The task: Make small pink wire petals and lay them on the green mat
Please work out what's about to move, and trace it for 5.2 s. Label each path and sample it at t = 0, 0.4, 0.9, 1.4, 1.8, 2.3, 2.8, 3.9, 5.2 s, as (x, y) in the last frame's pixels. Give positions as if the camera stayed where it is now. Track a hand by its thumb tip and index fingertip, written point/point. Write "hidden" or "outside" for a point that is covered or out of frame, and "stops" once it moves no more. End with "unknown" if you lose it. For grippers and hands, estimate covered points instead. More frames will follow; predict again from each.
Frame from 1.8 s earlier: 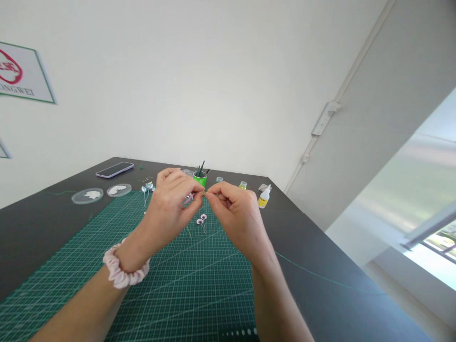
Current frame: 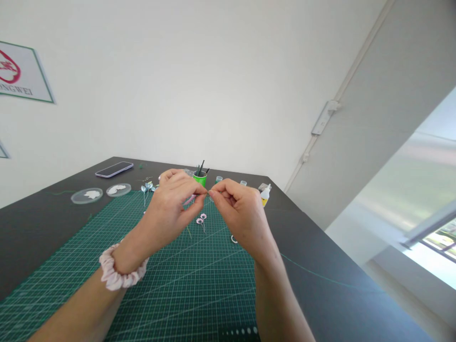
left hand: (203, 192)/(204, 202) (208, 197)/(207, 208) (206, 195)/(208, 204) (199, 187)/(200, 196) (203, 192)/(204, 201) (205, 198)/(208, 206) (196, 187)/(197, 195) (202, 198)/(204, 208) (200, 193)/(201, 201)
right hand: (214, 192)/(212, 205) (215, 194)/(214, 205) (211, 196)/(216, 208) (205, 198)/(207, 213) (213, 190)/(210, 203) (213, 192)/(217, 204) (207, 195)/(211, 207) (213, 195)/(215, 207) (214, 189)/(207, 199)

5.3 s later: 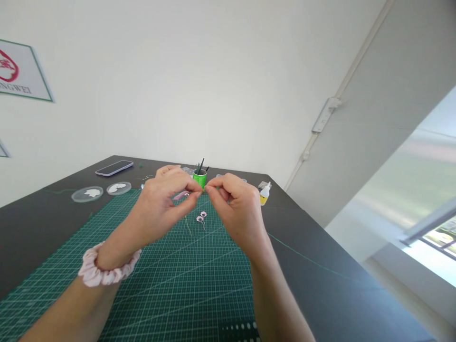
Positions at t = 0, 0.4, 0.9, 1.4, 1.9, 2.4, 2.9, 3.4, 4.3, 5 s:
left hand: (197, 190)/(198, 199) (198, 189)/(200, 196) (203, 190)/(204, 197) (205, 191)/(204, 198) (208, 194)/(208, 202) (205, 194)/(204, 201) (206, 195)/(204, 206) (207, 189)/(208, 200) (201, 185)/(204, 193) (203, 186)/(206, 196)
right hand: (211, 187)/(205, 197) (211, 187)/(210, 199) (210, 187)/(210, 198) (211, 192)/(211, 204) (214, 188)/(218, 200) (213, 189)/(213, 202) (211, 190)/(211, 203) (210, 187)/(215, 197) (210, 188)/(205, 199) (208, 189)/(212, 199)

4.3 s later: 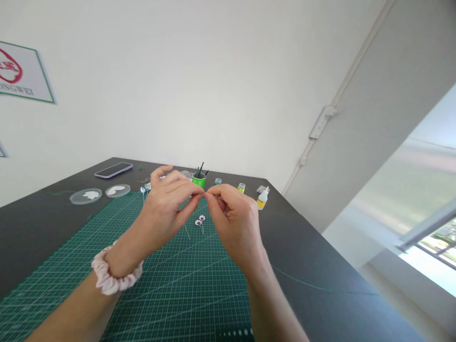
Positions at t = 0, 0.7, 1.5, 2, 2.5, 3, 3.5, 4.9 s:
pink wire petal piece with green thread-wrapped stem: (188, 199) (185, 198) (189, 199) (190, 205) (175, 195) (187, 198) (189, 204) (189, 203)
left hand: (199, 191)/(202, 199) (202, 194)/(204, 203) (200, 192)/(202, 199) (203, 203)/(204, 212) (193, 184)/(195, 194) (198, 190)/(201, 197) (202, 199)/(203, 208) (200, 199)/(202, 207)
right hand: (208, 195)/(204, 206) (206, 196)/(210, 205) (209, 194)/(206, 204) (210, 199)/(213, 211) (198, 193)/(203, 204) (206, 193)/(205, 205) (210, 197)/(212, 209) (214, 195)/(212, 206)

